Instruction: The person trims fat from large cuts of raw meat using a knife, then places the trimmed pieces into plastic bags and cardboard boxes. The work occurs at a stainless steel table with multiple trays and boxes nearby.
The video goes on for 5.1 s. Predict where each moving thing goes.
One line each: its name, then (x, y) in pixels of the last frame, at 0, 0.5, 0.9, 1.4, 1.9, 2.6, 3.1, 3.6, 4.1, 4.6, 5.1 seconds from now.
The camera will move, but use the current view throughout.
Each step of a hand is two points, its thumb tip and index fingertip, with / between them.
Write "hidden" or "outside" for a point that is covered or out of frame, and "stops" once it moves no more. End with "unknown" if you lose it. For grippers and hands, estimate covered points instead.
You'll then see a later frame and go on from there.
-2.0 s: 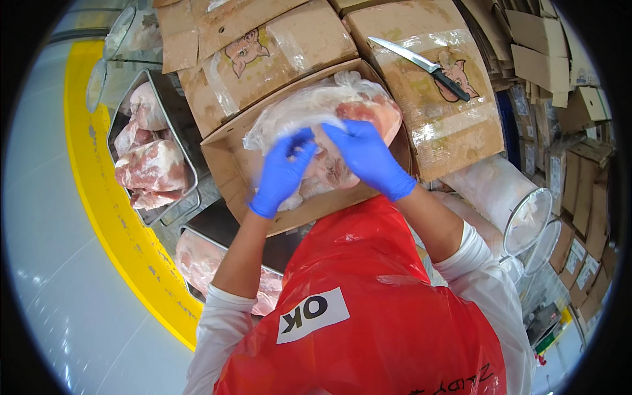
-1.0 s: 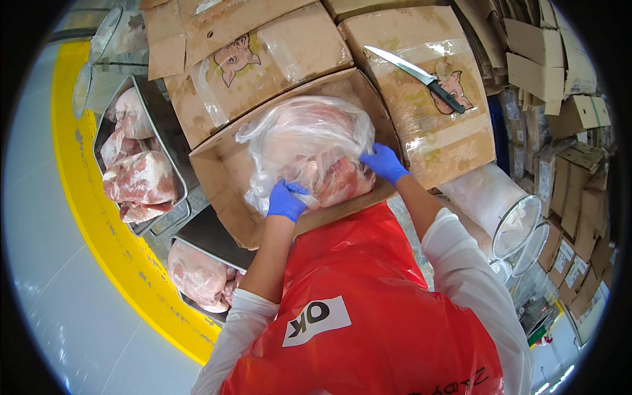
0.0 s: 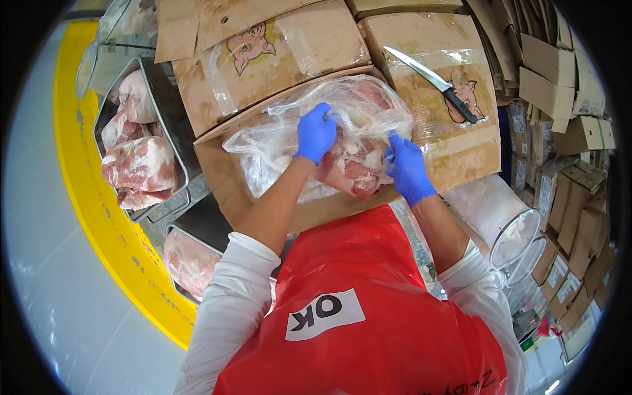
large raw pork cut: (354, 143) (354, 143) (354, 143) (354, 143) (354, 143) (354, 143) (354, 143) (356, 150) (339, 149) stops
clear plastic bag: (311, 128) (322, 123) (331, 118) (339, 111) (328, 112) (316, 128) (310, 131) (304, 128) (292, 126) (300, 121) (300, 117)
left hand: (334, 117)/(330, 116) (335, 105)/(335, 103) (341, 111)/(339, 106) (321, 101)/(315, 95) (310, 106)/(302, 105) (299, 163)/(295, 156) (302, 145)/(301, 144) (299, 134)/(299, 131) (287, 137)/(286, 143) (288, 129)/(291, 140) (284, 123)/(289, 135)
right hand: (391, 133)/(389, 143) (368, 169)/(376, 156) (407, 150)/(413, 155) (395, 127)/(403, 132) (397, 116)/(407, 124) (399, 126)/(411, 134) (331, 137)/(318, 127) (322, 127)/(323, 123) (328, 106)/(333, 104) stops

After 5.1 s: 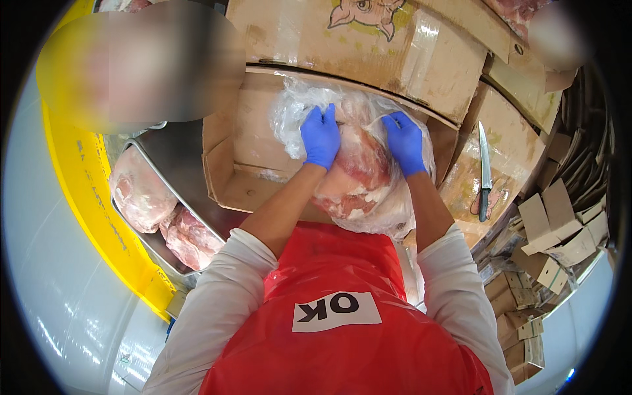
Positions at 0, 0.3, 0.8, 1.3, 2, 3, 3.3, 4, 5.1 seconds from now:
large raw pork cut: (359, 163) (352, 160) (356, 171) (356, 185) (368, 184) stops
clear plastic bag: (351, 111) (351, 121) (351, 128) (350, 136) (383, 165) (386, 145) (385, 141) (372, 137) (389, 154)
left hand: (332, 107)/(327, 121) (324, 114)/(326, 127) (320, 153)/(326, 147) (305, 163)/(315, 162) (393, 161)/(389, 168) (385, 185)/(374, 175) (383, 187)/(373, 183) (368, 233)/(378, 217) (348, 192)/(344, 200)
right hand: (386, 121)/(387, 120) (367, 153)/(365, 149) (371, 195)/(372, 200) (373, 231)/(375, 240) (414, 202)/(417, 195) (373, 208)/(368, 204) (372, 215)/(365, 211) (389, 172)/(387, 167) (368, 202)/(371, 204)

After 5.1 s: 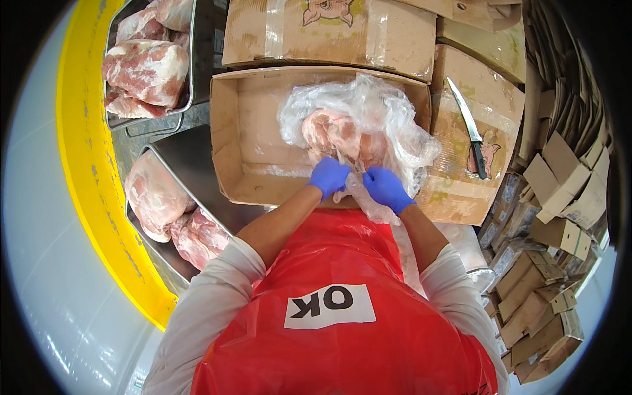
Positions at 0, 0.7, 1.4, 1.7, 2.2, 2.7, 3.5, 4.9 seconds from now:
large raw pork cut: (348, 140) (348, 140) (348, 140) (353, 135) (359, 126) (361, 136) stops
clear plastic bag: (377, 128) (377, 131) (379, 144) (373, 143) (368, 163) (343, 178) (355, 175) (362, 173)
black-handled knife: (471, 128) (471, 128) (471, 128) (471, 128) (471, 128) (471, 128) (471, 128) (413, 138)
left hand: (346, 169)/(343, 179) (340, 171)/(334, 180) (344, 166)/(341, 173) (345, 165)/(348, 167) (329, 143)/(335, 147) (322, 142)/(315, 140) (307, 135)/(299, 131) (300, 123)/(301, 120)
right hand: (365, 175)/(369, 179) (348, 172)/(356, 177) (389, 123)/(390, 104) (382, 145)/(398, 119) (388, 148)/(412, 137) (359, 192)/(390, 174) (449, 160)/(462, 149) (446, 177)/(429, 158)

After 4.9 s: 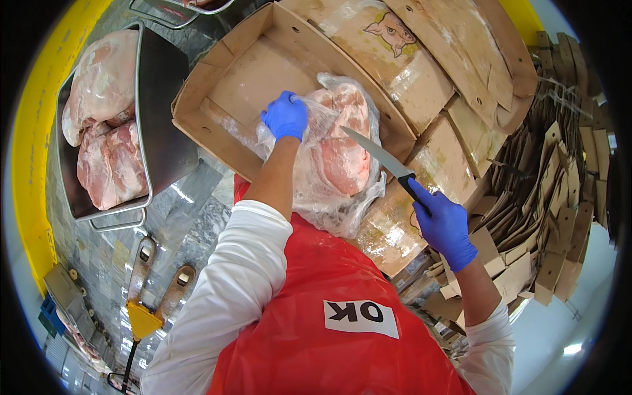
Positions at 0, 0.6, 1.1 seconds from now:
black-handled knife: (393, 166) (395, 137) (384, 164)
right hand: (418, 206)/(413, 182) (425, 155)/(416, 139) (407, 197)/(401, 173)

